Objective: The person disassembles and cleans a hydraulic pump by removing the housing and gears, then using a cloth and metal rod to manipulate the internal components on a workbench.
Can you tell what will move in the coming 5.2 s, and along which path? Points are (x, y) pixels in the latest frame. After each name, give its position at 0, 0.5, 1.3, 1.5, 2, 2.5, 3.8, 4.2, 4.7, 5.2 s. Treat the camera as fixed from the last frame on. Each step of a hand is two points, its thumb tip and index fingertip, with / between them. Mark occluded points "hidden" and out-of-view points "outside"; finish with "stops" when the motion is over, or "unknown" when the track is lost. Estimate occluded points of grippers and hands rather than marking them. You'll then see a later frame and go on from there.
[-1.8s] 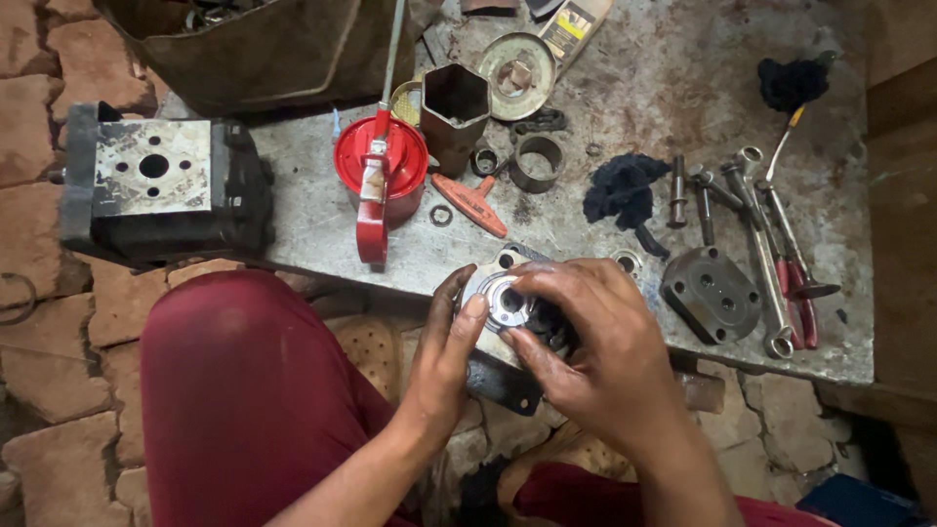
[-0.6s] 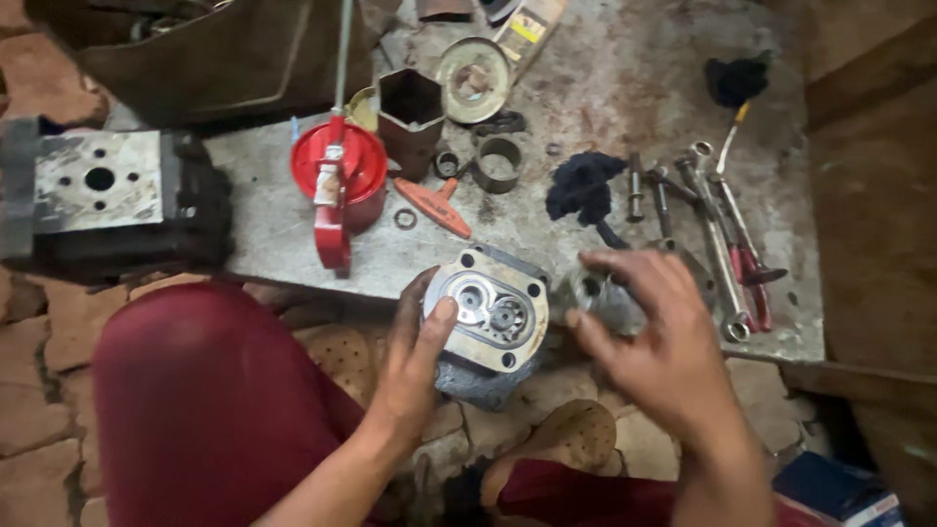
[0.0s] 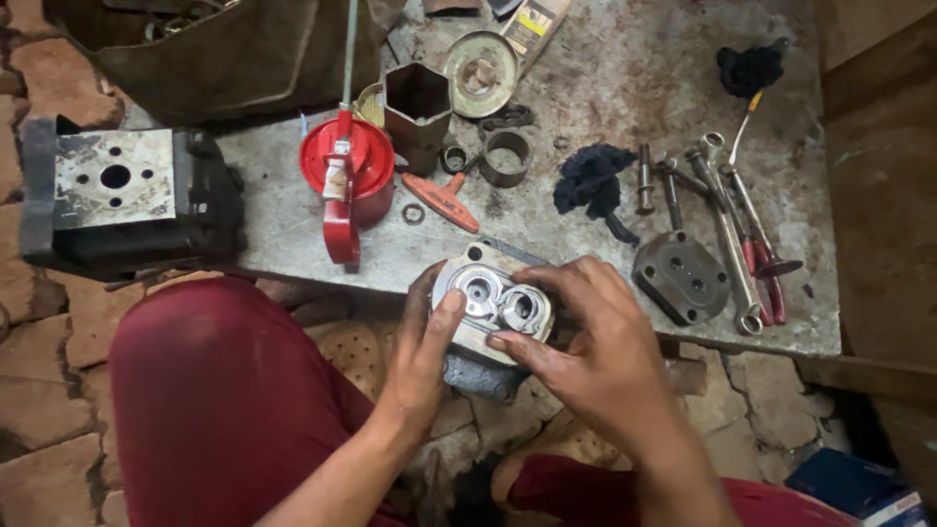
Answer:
open gear pump housing: (492, 318) (491, 318) (491, 318) (490, 315) (494, 319) (495, 321) (505, 315) (506, 319) (495, 369) (494, 353)
silver bearing bushing: (524, 307) (521, 308) (520, 308) (520, 306) (525, 310) (522, 310) (531, 307) (531, 323) (519, 370) (524, 362)
silver bearing bushing: (477, 291) (478, 292) (479, 292) (477, 291) (486, 295) (485, 298) (489, 308) (485, 325) (459, 407) (464, 391)
left hand: (448, 298)/(452, 266) (448, 299)/(454, 264) (452, 297)/(456, 263) (451, 297)/(453, 264) (445, 293)/(456, 266) (449, 300)/(452, 270) (454, 299)/(459, 272) (449, 302)/(454, 285) (410, 336)/(429, 330) (417, 330)/(428, 313)
right hand: (500, 347)/(526, 278) (506, 346)/(516, 274) (513, 349)/(515, 280) (510, 352)/(513, 278) (475, 335)/(509, 268) (475, 332)/(503, 267) (510, 346)/(547, 283) (512, 361)/(547, 301) (539, 389)/(549, 350) (542, 383)/(546, 349)

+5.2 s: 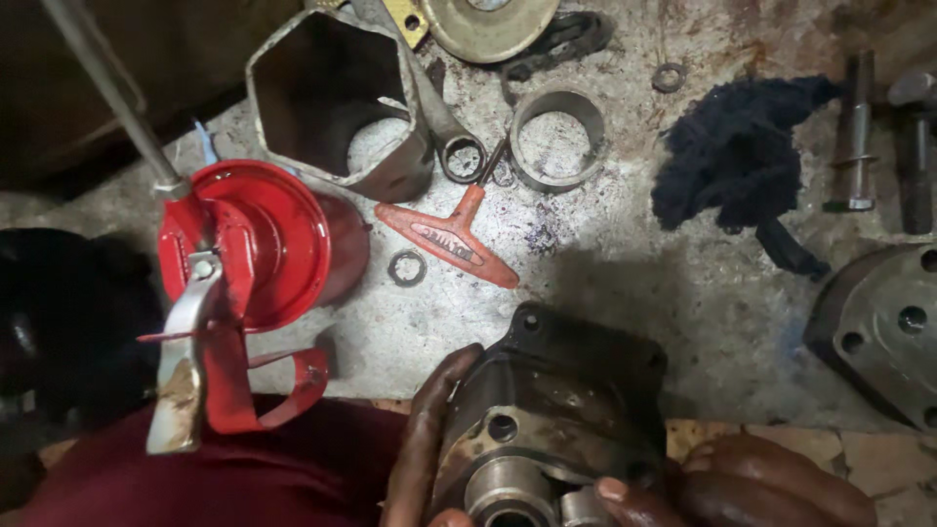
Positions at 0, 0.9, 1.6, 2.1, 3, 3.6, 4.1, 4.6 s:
open gear pump housing: (550, 427) (540, 433) (542, 443) (525, 435) (545, 440) (551, 458) (552, 477) (549, 470)
silver bearing bushing: (589, 512) hidden outside (546, 522) (565, 444) (593, 462) (591, 472) (595, 464)
silver bearing bushing: (511, 501) (514, 517) (495, 507) (466, 499) (497, 425) (520, 434) stops
left hand: (433, 426)/(458, 356) (430, 483)/(460, 369) (432, 493)/(460, 370) (431, 449)/(460, 359) (423, 447)/(473, 348) (439, 460)/(469, 347) (435, 477)/(476, 351) (450, 485)/(474, 353)
right hand: (622, 520)/(625, 484) (525, 506)/(521, 468) (599, 518)/(598, 481) (635, 467)/(649, 432) outside outside outside outside

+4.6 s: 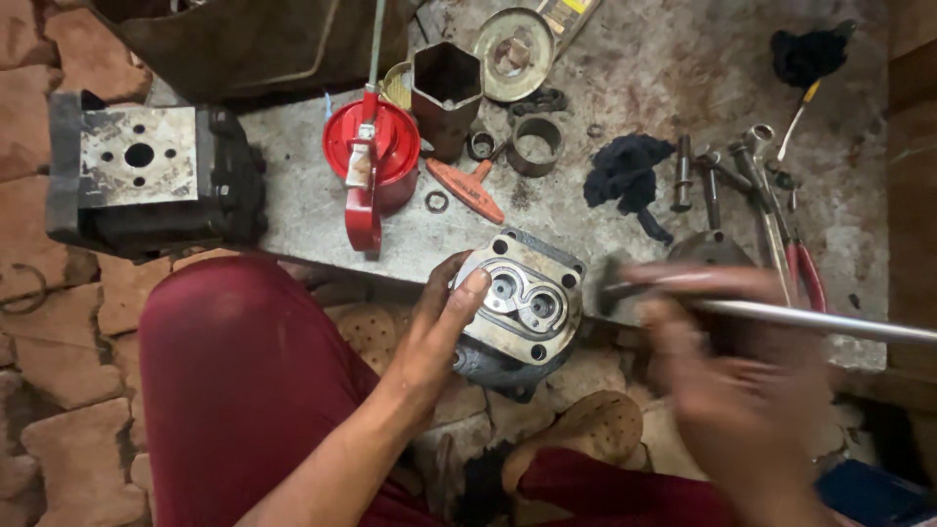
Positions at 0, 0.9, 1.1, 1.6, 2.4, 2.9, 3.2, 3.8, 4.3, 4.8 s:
open gear pump housing: (515, 312) (511, 321) (516, 313) (499, 325) (516, 312) (507, 322) (503, 327) (515, 307) (514, 332) (519, 333)
silver bearing bushing: (543, 306) (541, 308) (546, 317) (544, 315) (541, 312) (541, 309) (540, 307) (540, 303) (538, 334) (546, 333)
silver bearing bushing: (502, 287) (504, 289) (511, 289) (510, 288) (508, 287) (506, 287) (504, 287) (502, 287) (503, 307) (512, 307)
metal rod with disc head (engine valve): (747, 310) (619, 252) (626, 308) (507, 258) (581, 273) (552, 262) (516, 271) (721, 324) (703, 318) (655, 304)
left hand: (471, 280)/(474, 257) (450, 272)/(470, 257) (469, 279)/(475, 260) (451, 274)/(473, 259) (476, 284)/(473, 260) (437, 272)/(476, 256) (439, 273)/(473, 256) (471, 278)/(467, 254) (458, 285)/(478, 268) (453, 290)/(480, 275)
right hand: (638, 301)/(652, 282) (542, 277)/(542, 245) (586, 307)/(586, 278) (493, 278)/(489, 253) (553, 304)/(545, 277) (516, 281)/(512, 252) (505, 291)/(500, 266) (614, 308)/(620, 288) (597, 312)/(611, 275) (540, 305)/(537, 275)

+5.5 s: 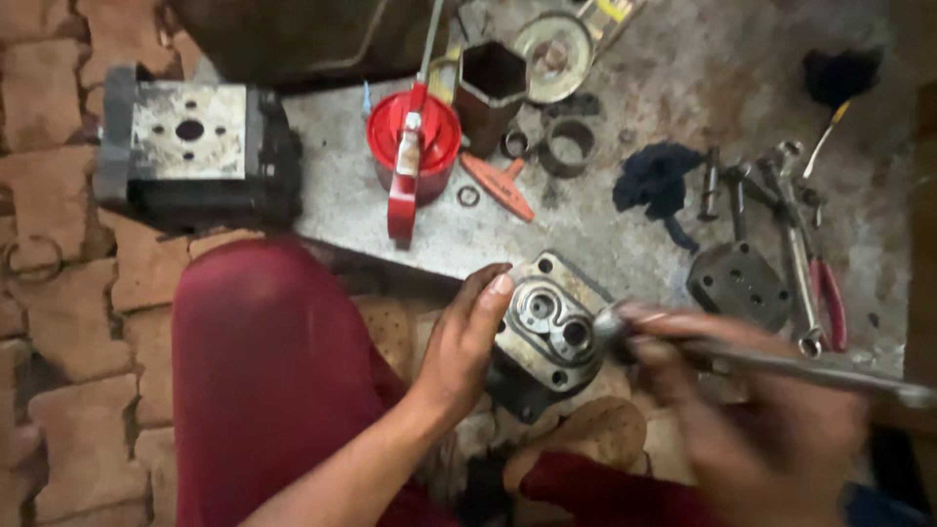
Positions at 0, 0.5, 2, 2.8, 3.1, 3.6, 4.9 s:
open gear pump housing: (548, 331) (549, 326) (551, 342) (550, 346) (548, 342) (543, 346) (568, 350)
silver bearing bushing: (574, 335) (587, 349) hidden (563, 375) (554, 367) (542, 382) (568, 383)
silver bearing bushing: (542, 306) hidden (546, 320) (532, 346) (523, 336) (512, 350) (541, 347)
metal rod with disc head (engine valve): (754, 362) (672, 339) (695, 393) (723, 379) (701, 347) (665, 384) (623, 395)
left hand: (497, 283)/(507, 267) (513, 296)/(509, 270) (542, 311)/(517, 271) (508, 312)/(514, 279) (497, 304)/(516, 278) (494, 305)/(510, 279) (526, 300)/(534, 281)
right hand: (650, 350)/(658, 321) (613, 338)/(596, 305) (629, 368)/(634, 358) (780, 393)/(767, 379) (722, 358)/(737, 352) (701, 411)/(695, 387) (631, 409)/(619, 401)

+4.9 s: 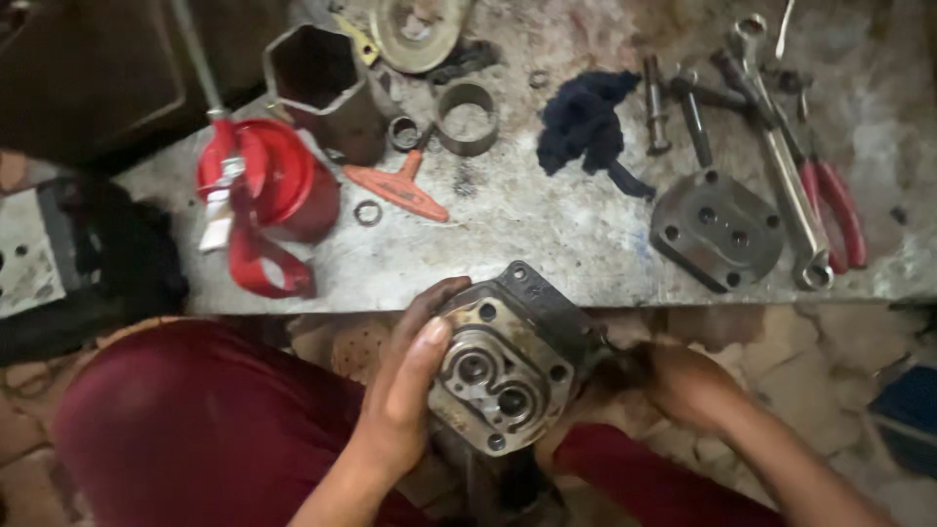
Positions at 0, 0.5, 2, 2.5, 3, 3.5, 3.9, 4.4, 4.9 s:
silver bearing bushing: (511, 401) (531, 378) (519, 374) (517, 371) (540, 365) (534, 352) (542, 360) (526, 368) (529, 365)
silver bearing bushing: (473, 367) (492, 345) (481, 339) (480, 335) (501, 328) (495, 317) (505, 326) (489, 333) (488, 331)
metal rod with disc head (engine valve): (622, 356) (667, 336) (611, 380) (623, 406) (581, 395) (597, 397) (661, 393) (574, 403) (703, 407)
left hand: (433, 326)/(459, 286) (440, 311)/(467, 278) (437, 307)/(470, 281) (433, 304)/(472, 281) (434, 303)/(460, 280) (421, 292)/(455, 275) (432, 307)/(455, 285) (428, 304)/(460, 288) (421, 303)/(454, 289)
right hand: (632, 372)/(622, 362) (649, 366)/(642, 303) (640, 406)/(631, 352) (660, 437)/(668, 388) (598, 428)/(569, 397) (642, 441)/(625, 403) (666, 437)/(675, 420) (625, 444)/(616, 410) (747, 461)/(779, 418)

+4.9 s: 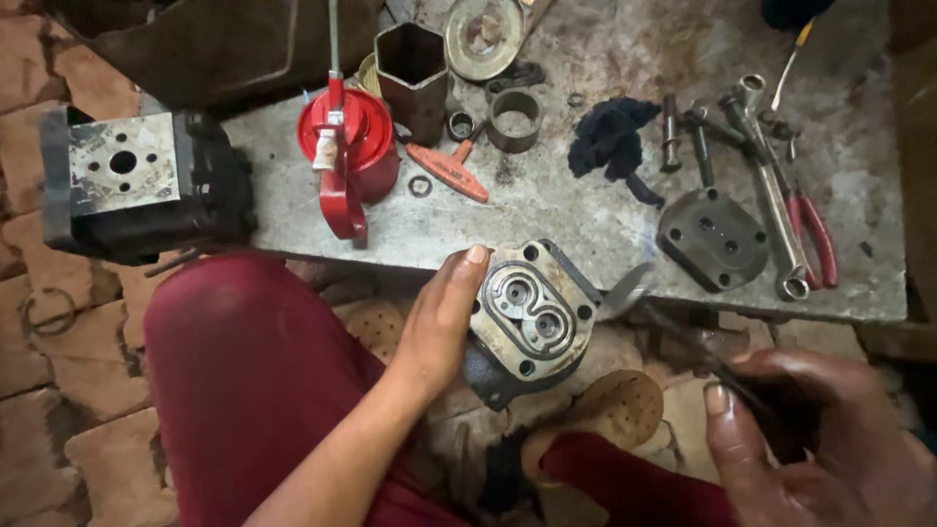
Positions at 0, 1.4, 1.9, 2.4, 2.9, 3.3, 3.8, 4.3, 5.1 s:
silver bearing bushing: (517, 293) (537, 291) (535, 293) (532, 295) (534, 295) (535, 296) (530, 297) (530, 291) (523, 306)
metal rod with disc head (engine valve): (695, 351) (726, 318) (606, 287) (782, 326) (646, 363) (729, 359) (684, 311) (688, 370) (622, 324)
left hand: (469, 254)/(490, 260) (489, 259)/(492, 256) (491, 263)/(503, 260) (488, 259)/(494, 254) (491, 263)/(503, 259) (494, 259)/(501, 254) (495, 256)/(507, 256) (488, 259)/(497, 253) (499, 264)/(501, 263)
right hand: (728, 395)/(755, 356) (640, 308)/(633, 288) (570, 299)/(572, 294) (717, 306)/(686, 298) (597, 348)/(601, 336) (625, 314)/(625, 303) (610, 298)/(598, 294) (583, 331)/(586, 327) (573, 302)/(575, 297)

